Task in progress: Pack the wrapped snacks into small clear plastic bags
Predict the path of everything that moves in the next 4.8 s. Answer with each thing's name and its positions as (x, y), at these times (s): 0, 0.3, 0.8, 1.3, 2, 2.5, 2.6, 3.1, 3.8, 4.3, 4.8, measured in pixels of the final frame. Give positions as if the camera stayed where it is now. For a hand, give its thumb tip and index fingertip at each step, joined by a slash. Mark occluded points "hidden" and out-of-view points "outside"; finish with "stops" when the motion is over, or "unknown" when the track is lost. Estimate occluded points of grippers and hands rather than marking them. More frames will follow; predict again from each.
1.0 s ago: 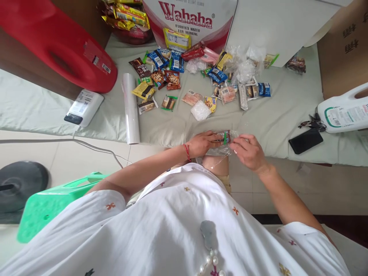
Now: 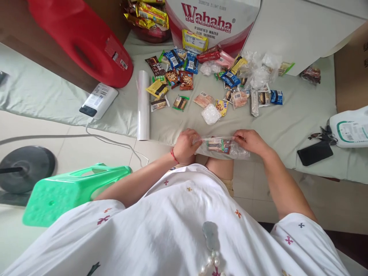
snack packets in clear plastic wrap: (220, 146) (220, 146) (220, 145) (219, 145) (223, 148) (229, 149) (229, 149) (226, 147) (210, 142) (219, 141) (219, 143)
left hand: (203, 141)/(201, 139) (202, 137)/(202, 132) (201, 136)/(202, 137) (205, 133)/(202, 136) (219, 144)/(221, 146) (220, 146)/(221, 141) (220, 146)/(221, 142) (221, 146)/(222, 146) (201, 134)/(202, 128) (213, 150)/(216, 136) (213, 146)/(216, 134)
right hand: (234, 138)/(234, 142) (250, 136)/(249, 135) (248, 145)/(248, 147) (266, 146)/(259, 144) (227, 151)/(220, 145) (258, 157)/(261, 152) (259, 159)/(255, 159) (239, 142)/(242, 144) (210, 147)/(208, 139) (216, 160)/(211, 150) (220, 157)/(215, 146)

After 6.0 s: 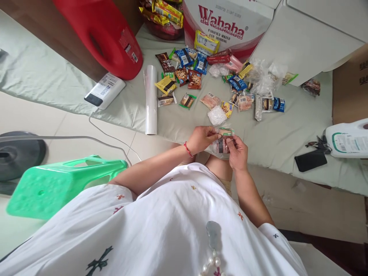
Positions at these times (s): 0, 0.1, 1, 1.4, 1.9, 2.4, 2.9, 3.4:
snack packets in clear plastic wrap: (223, 143) (221, 142) (220, 142) (220, 148) (253, 159) (286, 124) (326, 81) (326, 81)
left hand: (219, 136)/(216, 139) (220, 134)/(216, 138) (218, 136)/(216, 139) (222, 140)/(219, 145) (221, 143)/(223, 144) (193, 136)/(193, 140) (184, 134)/(191, 134) (186, 136)/(190, 137)
right hand: (228, 139)/(225, 135) (227, 138)/(225, 136) (224, 140)/(222, 139) (228, 138)/(224, 135) (261, 151)/(258, 151) unknown

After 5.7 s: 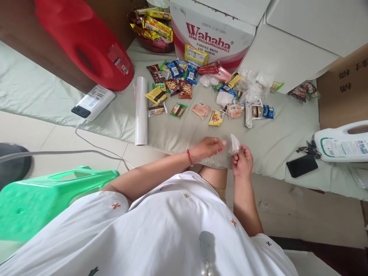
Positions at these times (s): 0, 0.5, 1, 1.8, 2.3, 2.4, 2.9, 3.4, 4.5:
clear plastic sheet: (235, 144) (217, 146) (210, 151) (213, 148) (212, 148) (210, 147) (204, 146) (208, 145) (204, 143)
left hand: (228, 141)/(221, 150) (221, 147)/(213, 151) (195, 138)/(190, 138) (213, 152)/(211, 152) (192, 137)/(195, 143) (197, 138)/(200, 143) (202, 137)/(201, 147) (181, 126)/(185, 137) (216, 155)/(210, 157)
right hand: (236, 147)/(239, 148) (220, 151)/(220, 150) (226, 148)/(228, 150) (217, 149)/(218, 148) (225, 151)/(227, 154) (223, 152)/(225, 154) (202, 154)/(207, 149) (238, 156)/(240, 156) (221, 148)/(223, 142)

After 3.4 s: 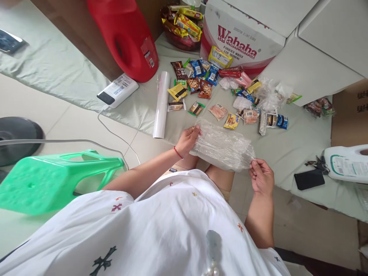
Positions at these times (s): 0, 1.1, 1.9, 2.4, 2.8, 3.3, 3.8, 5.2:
clear plastic sheet: (223, 146) (224, 147) (222, 144) (219, 150) (222, 154) (238, 147) (217, 151) (213, 142)
left hand: (201, 124)/(201, 135) (233, 157)/(225, 159) (215, 147)/(216, 149) (195, 150)/(197, 148) (220, 150)/(215, 150) (219, 142)/(215, 149) (189, 132)/(196, 140) (206, 139)/(210, 129)
right hand: (252, 161)/(253, 162) (238, 152)/(238, 146) (235, 147)/(235, 148) (246, 160)/(245, 162) (247, 158)/(246, 160) (263, 169)/(262, 162) (241, 138)/(241, 140) (196, 114)/(190, 111)

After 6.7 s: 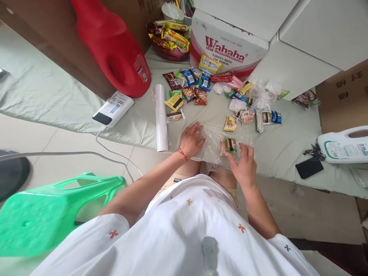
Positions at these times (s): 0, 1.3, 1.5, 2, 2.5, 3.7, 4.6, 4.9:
clear plastic sheet: (221, 146) (257, 152) (255, 150) (247, 150) (241, 150) stops
left hand: (205, 137)/(203, 127) (231, 139)/(237, 147) (213, 133)/(220, 136) (232, 130)/(232, 127) (206, 135)/(214, 136) (210, 148)/(211, 149) (210, 157)/(220, 146) (218, 154)/(218, 149)
right hand: (225, 154)/(236, 144) (240, 170)/(236, 167) (243, 168)/(243, 162) (245, 168)/(242, 166) (245, 169)/(242, 167) (237, 146)/(239, 148) (248, 155)/(246, 156) (247, 148)/(246, 148)

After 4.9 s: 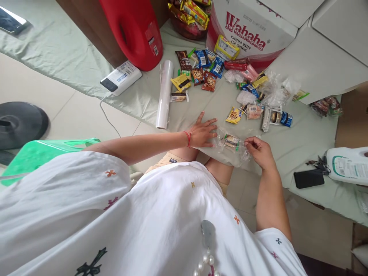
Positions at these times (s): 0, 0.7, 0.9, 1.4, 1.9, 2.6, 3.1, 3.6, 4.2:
clear plastic sheet: (236, 144) (236, 142) (234, 140) (232, 142) (231, 137) (223, 133) (230, 137) (232, 146) (232, 153)
left hand: (214, 144)/(216, 139) (216, 148)/(218, 144) (216, 132)/(215, 135) (212, 128)/(212, 129) (210, 123)/(209, 126) (228, 123)/(230, 121) (227, 126)/(229, 129) (226, 144)/(229, 147) (226, 142)/(238, 146)
right hand: (245, 144)/(244, 144) (246, 138)/(247, 139) (247, 139)/(248, 140) (246, 144)/(245, 144) (232, 137)/(229, 133) (232, 139)/(228, 135) (233, 140)/(229, 134) (240, 144)/(236, 140) (252, 156)/(247, 152)

